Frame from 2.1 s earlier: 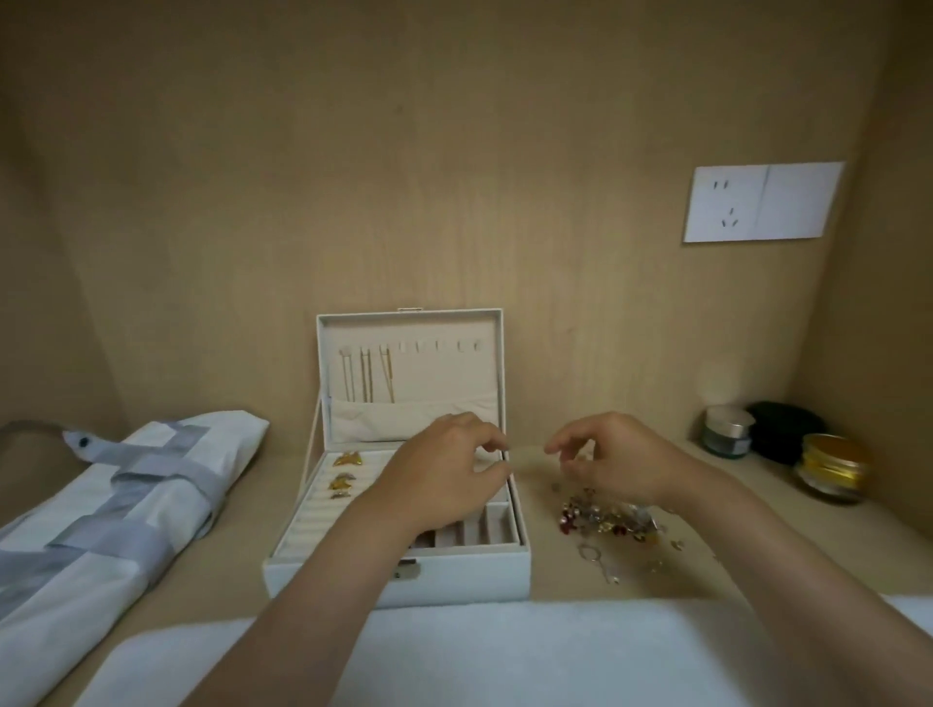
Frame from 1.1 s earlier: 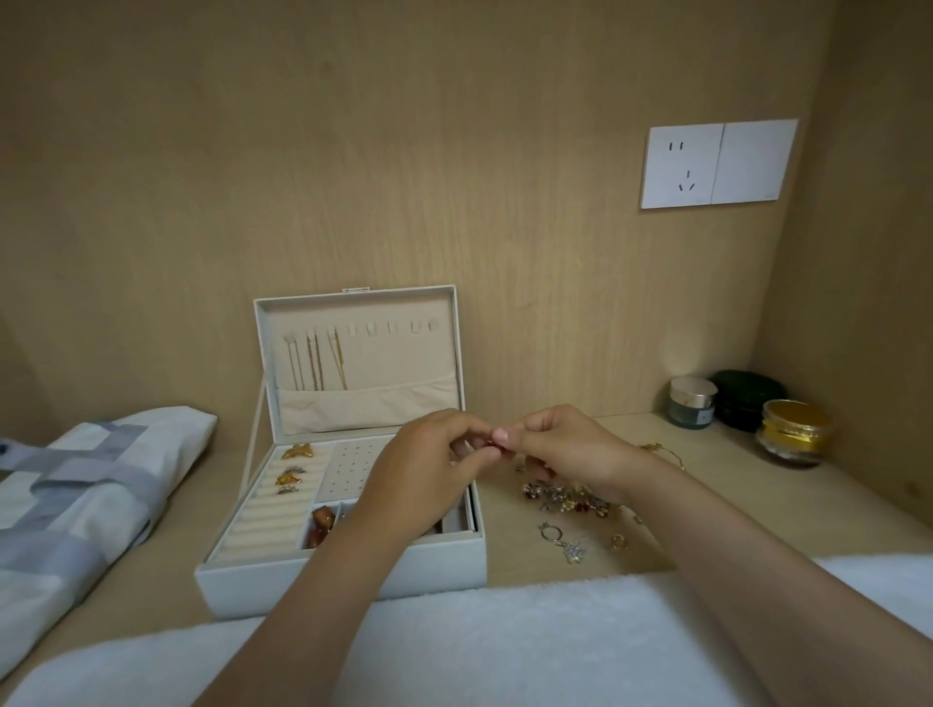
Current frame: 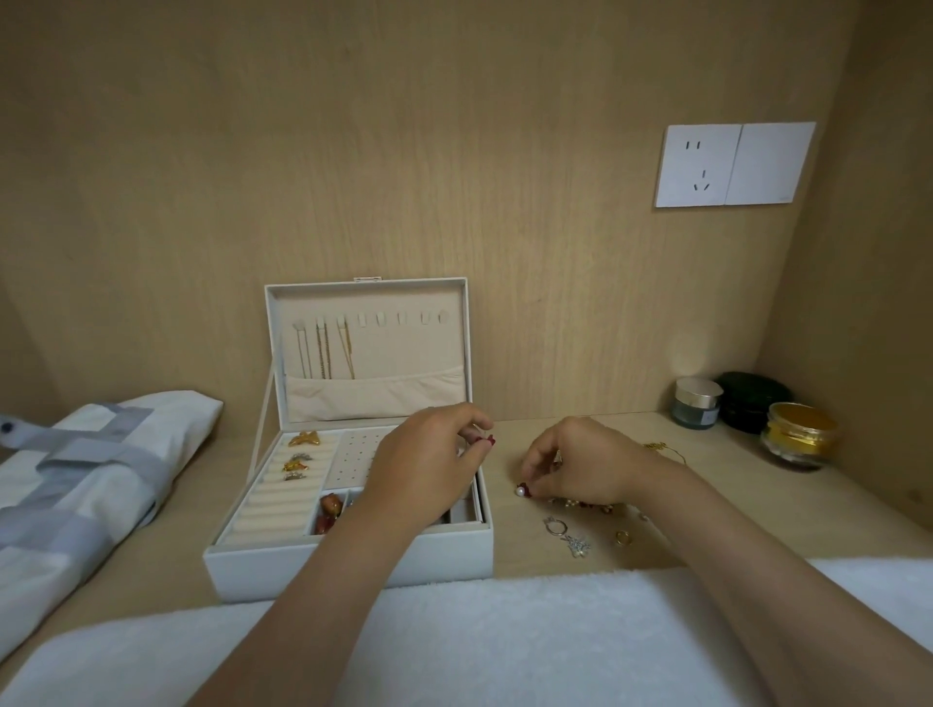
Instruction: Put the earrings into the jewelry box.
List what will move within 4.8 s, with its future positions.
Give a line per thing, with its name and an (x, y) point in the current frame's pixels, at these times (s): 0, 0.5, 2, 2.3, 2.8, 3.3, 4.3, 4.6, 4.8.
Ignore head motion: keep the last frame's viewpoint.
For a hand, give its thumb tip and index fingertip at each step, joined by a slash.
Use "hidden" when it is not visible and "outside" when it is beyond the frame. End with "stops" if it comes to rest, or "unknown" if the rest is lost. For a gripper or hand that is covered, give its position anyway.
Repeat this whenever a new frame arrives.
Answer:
red earring with pearl: (490, 439) (467, 422) (325, 405) (344, 421) (346, 434) stops
red earring with pearl: (522, 490) (517, 462) (377, 452) (377, 452) (377, 452) (375, 455) (333, 391) (340, 405) (360, 430)
left hand: (489, 437)/(493, 424) (464, 419)/(474, 407) (322, 392)/(325, 398) (328, 418)/(339, 400) (344, 445)/(356, 415) (351, 454)/(360, 416) (318, 391)/(321, 384) (324, 397)/(331, 387) (331, 427)/(349, 411)
right hand: (528, 489)/(521, 485) (515, 464)/(515, 470) (327, 417)/(320, 399) (348, 426)/(341, 422) (353, 438)/(346, 434) (366, 463)/(363, 450) (340, 398)/(324, 380) (338, 409)/(332, 402) (356, 435)/(351, 428)

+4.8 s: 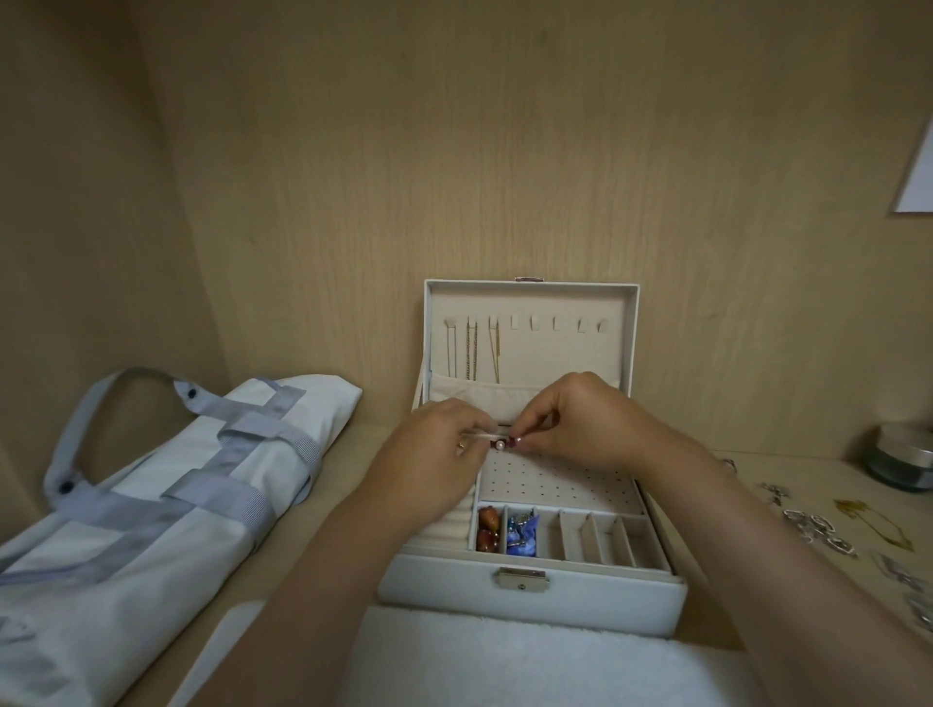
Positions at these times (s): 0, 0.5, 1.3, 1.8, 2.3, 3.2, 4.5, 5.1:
small silver stud earring: hidden hidden hidden hidden hidden (682, 434) (522, 419) (500, 427)
small silver stud earring: hidden hidden hidden hidden hidden (709, 498) (554, 435) (518, 478)
left hand: (485, 433)/(501, 419) (499, 458)/(513, 429) (502, 457)/(515, 423) (515, 447)/(521, 411) (706, 461)/(703, 444) (705, 440)/(696, 430) (523, 416)/(527, 410) (498, 427)/(496, 421)
right hand: (509, 446)/(503, 437) (510, 449)/(505, 441) (509, 453)/(502, 446) (539, 429)/(536, 424) (722, 480)/(708, 475) (695, 435)/(683, 436) (547, 434)/(545, 439) (515, 427)/(506, 411)

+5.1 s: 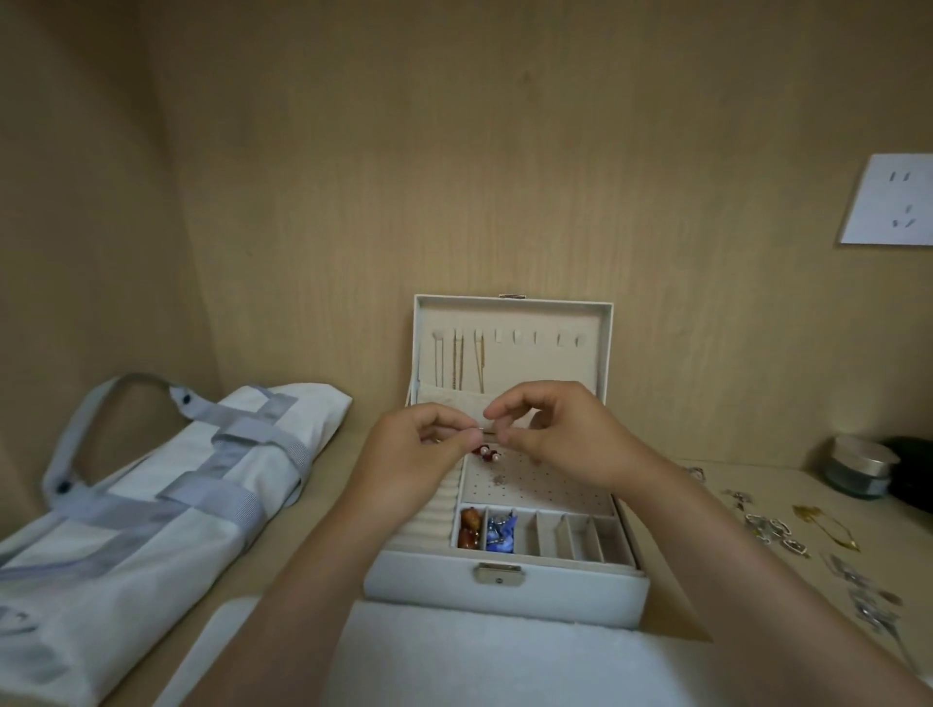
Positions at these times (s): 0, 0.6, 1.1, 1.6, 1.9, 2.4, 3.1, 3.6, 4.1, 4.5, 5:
small silver stud earring: (483, 433) (480, 427) (499, 438) (470, 460) (474, 463) stops
small silver stud earring: (499, 480) (499, 480) (475, 456) (452, 433) (452, 425) (477, 423) (478, 426) (487, 438) (474, 476) (469, 472) (466, 481)
left hand: (480, 433)/(479, 427) (481, 413)/(488, 431) (501, 470)/(502, 470) (453, 424)/(458, 434) (445, 407)/(455, 416) (467, 413)/(479, 416) (475, 426)/(484, 431) (469, 436)/(487, 431) (458, 462)/(487, 449) (454, 468)/(484, 460) (468, 479)/(480, 465)
right hand: (497, 433)/(488, 418) (482, 431)/(479, 423) (499, 434)/(499, 434) (467, 458)/(467, 453) (475, 461)/(472, 461) (473, 439)/(473, 416) (480, 435)/(474, 418) (496, 439)/(488, 433) (474, 477)/(473, 474) (476, 475)/(471, 470) (473, 483)/(465, 476)

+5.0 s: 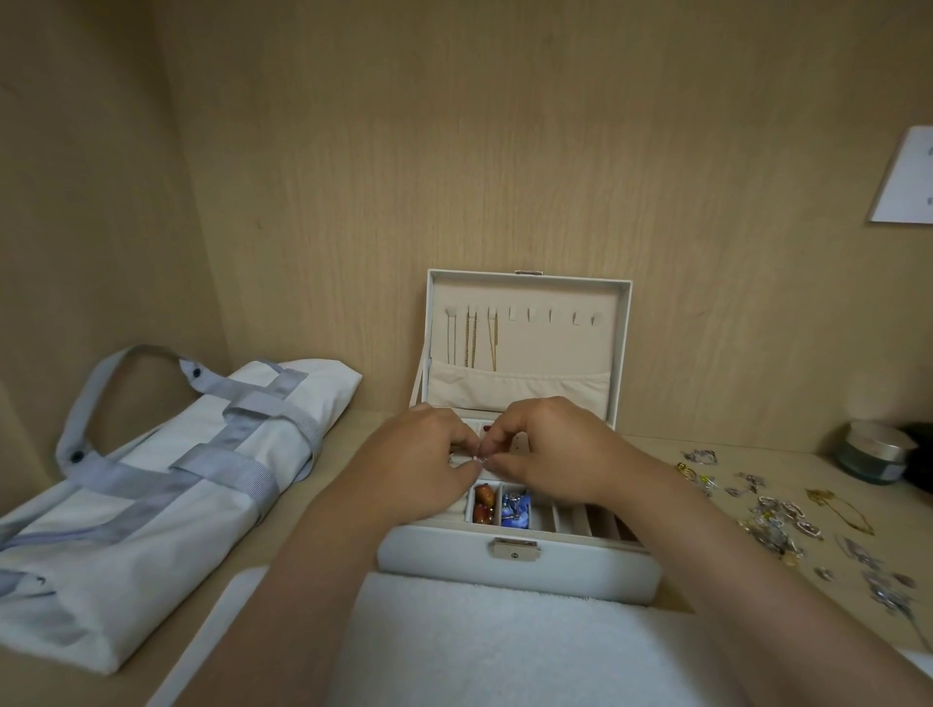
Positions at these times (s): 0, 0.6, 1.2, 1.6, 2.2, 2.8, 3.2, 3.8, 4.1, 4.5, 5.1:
silver earring with pearl: hidden hidden (713, 520) (718, 484) (711, 467) (717, 468) (699, 455) (519, 404) (506, 417) (507, 414) (506, 394)
silver earring with pearl: hidden hidden hidden hidden (714, 520) (717, 529) (724, 480) (546, 438) (541, 452) stops
left hand: (482, 456)/(493, 443) (524, 439)/(536, 422) (709, 502)/(713, 499) (707, 496)/(714, 480) (697, 464)/(709, 459) (706, 470)/(707, 470) (691, 458)/(702, 447) (513, 411)/(521, 396) (506, 427)/(513, 412) (512, 430)/(505, 400) (498, 393)/(507, 397)
right hand: (487, 460)/(478, 453) (588, 424)/(581, 420) (707, 529)/(695, 511) (704, 486)/(700, 492) (718, 503)/(712, 502) (714, 530)/(700, 519) (708, 482)/(708, 481) (535, 439)/(533, 438) (530, 431)/(521, 426) (509, 410)/(501, 410) (507, 410)/(502, 388)

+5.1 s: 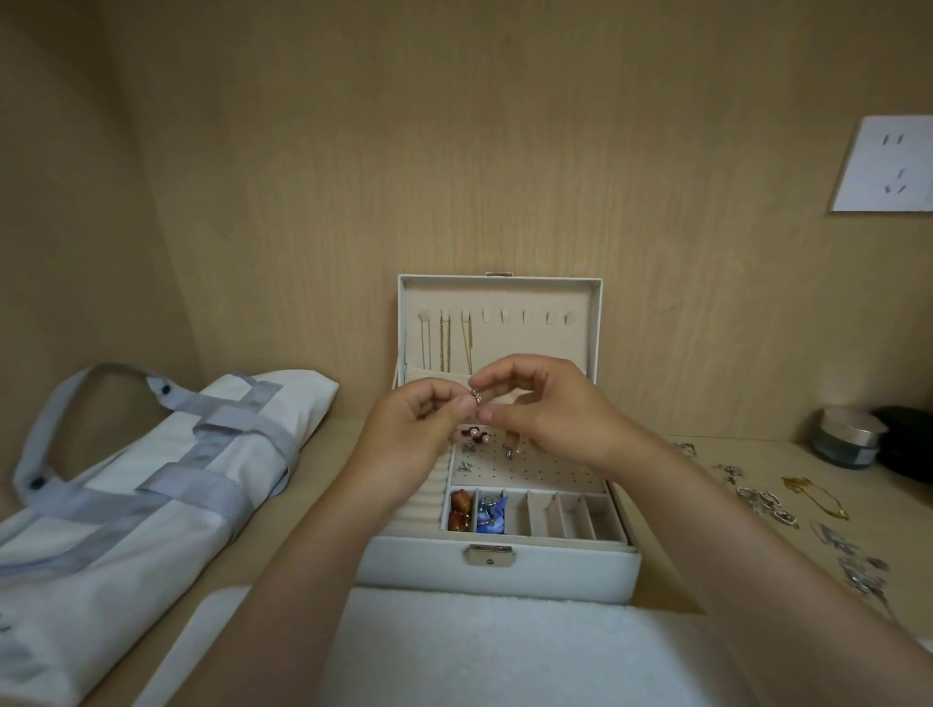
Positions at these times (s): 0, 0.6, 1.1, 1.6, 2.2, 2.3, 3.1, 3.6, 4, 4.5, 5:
silver earring with pearl: (477, 398) (519, 404) (485, 437) (483, 442) (495, 448) stops
silver earring with pearl: (510, 450) (510, 450) (510, 450) (510, 450) (510, 463) (510, 444) (494, 411) (488, 432) (518, 444) (510, 455) (505, 451)
left hand: (470, 397)/(478, 401) (508, 441)/(519, 427) (466, 441)/(480, 432) (469, 442)/(480, 425) (478, 442)/(496, 413) (476, 427)/(492, 398) (488, 414)/(489, 409) (488, 415)/(489, 413) (497, 449)/(509, 434) (495, 457)/(507, 439) (497, 458)/(508, 436)
right hand: (479, 415)/(474, 392) (518, 406)/(511, 396) (489, 440)/(488, 439) (494, 442)/(492, 449) (508, 462)/(499, 456) (508, 434)/(501, 434) (492, 404)/(491, 398) (490, 432)/(487, 416) (515, 449)/(515, 447) (516, 443)/(515, 456) (508, 449)/(507, 449)

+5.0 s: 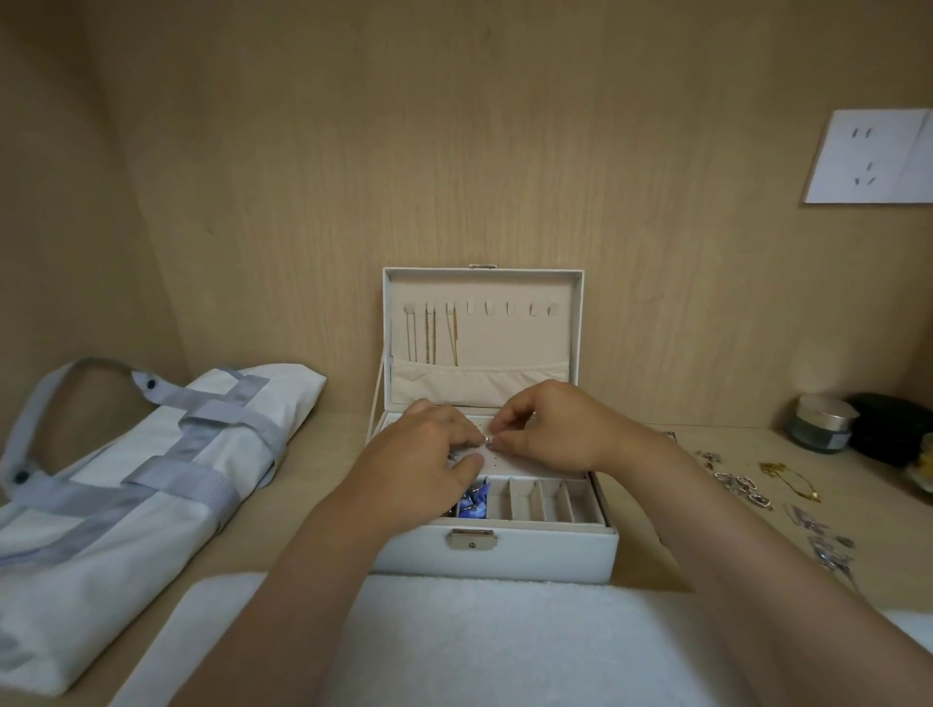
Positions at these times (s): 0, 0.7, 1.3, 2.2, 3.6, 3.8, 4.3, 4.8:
gold hoop earring: hidden (670, 450) (644, 462) (611, 416) (428, 414) (419, 410) (422, 403) (404, 416)
gold hoop earring: hidden (674, 461) (672, 463) (637, 443) (496, 501) stops
left hand: (480, 447)/(491, 426) (667, 430)/(666, 429) (635, 458)/(646, 456) (613, 420)/(620, 406) (422, 421)/(424, 408) (413, 406)/(411, 391) (412, 409)/(419, 400) (400, 414)/(405, 420)
right hand: (491, 438)/(490, 438) (676, 437)/(669, 434) (680, 455)/(663, 457) (630, 449)/(636, 446) (439, 414)/(434, 406) (424, 414)/(418, 394) (424, 413)/(419, 400) (407, 420)/(395, 405)

